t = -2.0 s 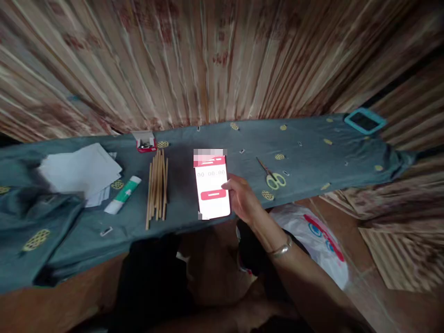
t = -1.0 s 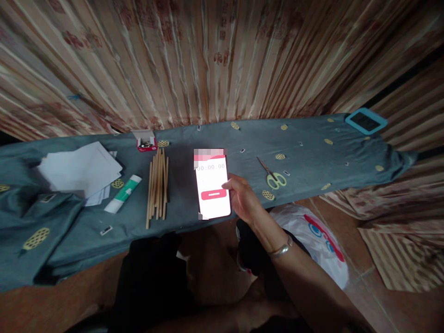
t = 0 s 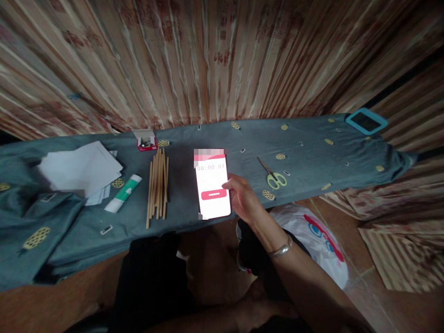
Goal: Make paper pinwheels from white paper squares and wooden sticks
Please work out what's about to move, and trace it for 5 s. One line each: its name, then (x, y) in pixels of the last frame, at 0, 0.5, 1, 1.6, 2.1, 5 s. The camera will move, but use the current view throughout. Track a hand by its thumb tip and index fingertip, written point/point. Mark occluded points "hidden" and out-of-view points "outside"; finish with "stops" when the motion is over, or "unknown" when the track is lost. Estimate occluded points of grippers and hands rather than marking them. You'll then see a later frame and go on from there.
smartphone: (212, 184) (213, 184) (225, 176) (224, 177) (217, 180) (202, 175)
left hand: (309, 323)/(293, 272) (307, 322)/(293, 272) (282, 290)/(255, 238) (188, 197)/(189, 186) (197, 175)/(213, 173) (184, 167)/(197, 166)
right hand: (222, 187)/(219, 180) (223, 186)/(220, 180) (235, 179)/(235, 174) (234, 176)/(234, 174) (227, 178)/(226, 176) unknown

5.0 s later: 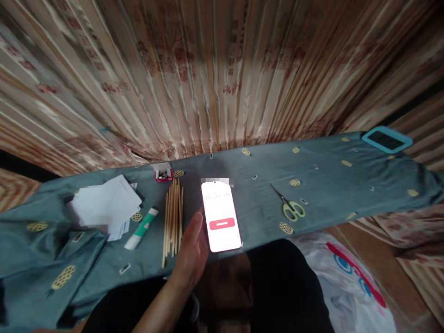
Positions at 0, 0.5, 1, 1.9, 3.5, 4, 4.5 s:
smartphone: (221, 216) (226, 209) (237, 235) (269, 239) (363, 168) (367, 170) (373, 173)
left hand: (204, 211)/(214, 203) (209, 205)/(216, 199) (219, 227)/(227, 215) (260, 243)/(256, 226) unknown

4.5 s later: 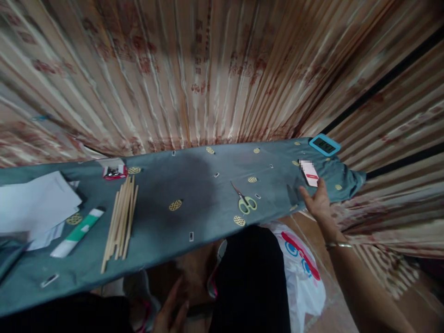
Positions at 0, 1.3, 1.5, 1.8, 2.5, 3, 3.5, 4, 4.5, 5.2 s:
bundle of wooden sticks: (121, 220) (130, 208) (130, 207) (131, 212) (131, 214) (132, 218) (126, 223) stops
left hand: (187, 297)/(186, 278) (132, 235)/(138, 213) (132, 236)/(140, 213) (133, 236)/(137, 212) (138, 227)/(140, 201) (140, 242)/(129, 218) (118, 242)/(111, 220) (53, 228)/(60, 216) (48, 226)/(62, 219) (43, 222)/(54, 220)
right hand: (300, 187)/(320, 180) (172, 221)/(171, 202) (142, 187)/(136, 177) (132, 189)/(124, 188) (150, 192)/(145, 182) (127, 191)/(122, 186) (145, 192)/(142, 180) (166, 203)/(168, 190) stops

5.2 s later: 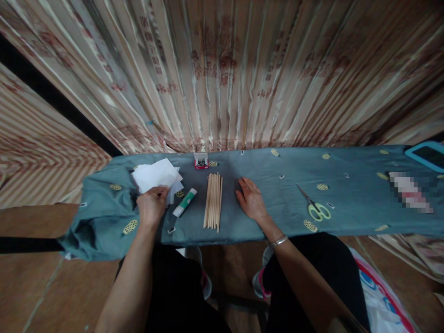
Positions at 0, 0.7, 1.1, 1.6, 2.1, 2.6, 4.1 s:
white paper square: (160, 176) (170, 175) (220, 195) (262, 218) (256, 209) (253, 207) (248, 206)
left hand: (166, 189)/(168, 189) (181, 186)/(184, 185) (229, 212)/(235, 208) (268, 244)/(274, 239) (245, 229)/(247, 213) (247, 231)/(259, 215) (257, 238)/(254, 217)
right hand: (238, 191)/(238, 181) (238, 191)/(238, 181) (245, 196)/(250, 176) (282, 238)/(271, 227) (267, 209)/(265, 207) (259, 201)/(259, 202) (255, 198)/(255, 197)

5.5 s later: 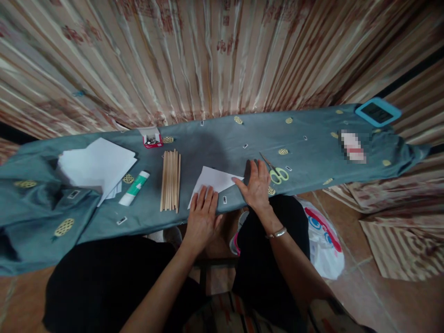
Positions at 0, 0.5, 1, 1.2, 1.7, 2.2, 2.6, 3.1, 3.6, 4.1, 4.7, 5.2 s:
white paper square: (212, 182) (213, 183) (212, 184) (212, 184) (214, 186) (213, 187) (214, 187) (211, 187) (212, 187) (214, 187) (219, 184) (228, 187)
left hand: (219, 213)/(217, 193) (205, 220)/(207, 200) (194, 234)/(198, 213) (193, 234)/(197, 212) (195, 234)/(198, 213) (203, 229)/(209, 209) (198, 232)/(204, 211) (198, 220)/(197, 201) (200, 212)/(195, 193) (200, 207)/(196, 188) (210, 205)/(215, 196) (211, 211)/(218, 193)
right hand: (233, 176)/(249, 162) (235, 176)/(248, 164) (243, 174)/(248, 165) (246, 174)/(248, 165) (208, 216)/(204, 199) (223, 209)/(221, 191) (226, 206)/(231, 185) (220, 191)/(222, 170) (226, 187)/(221, 172) (234, 182)/(227, 183) (236, 193)/(225, 192) (248, 185)/(244, 183)

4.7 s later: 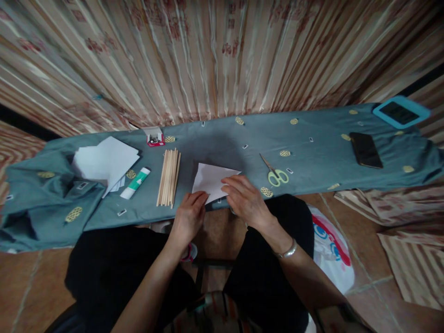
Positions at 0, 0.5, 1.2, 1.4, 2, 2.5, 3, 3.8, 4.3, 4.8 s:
white paper square: (214, 183) (222, 186) (209, 191) (211, 198) (212, 189) (211, 180) (210, 177) stops
left hand: (204, 203)/(210, 195) (204, 210)/(212, 192) (194, 195)/(202, 189) (202, 205)/(209, 199) (198, 204)/(209, 196) (201, 194)/(202, 182) (207, 193)/(212, 178) (218, 198)/(215, 179) stops
right hand: (229, 193)/(219, 191) (242, 186)/(238, 183) (236, 190)/(227, 184) (229, 200)/(220, 188) (227, 203)/(221, 201) (226, 184)/(223, 186) (222, 174)/(221, 176) (222, 171)/(221, 173) (221, 171)/(221, 173) (216, 179)/(223, 165)

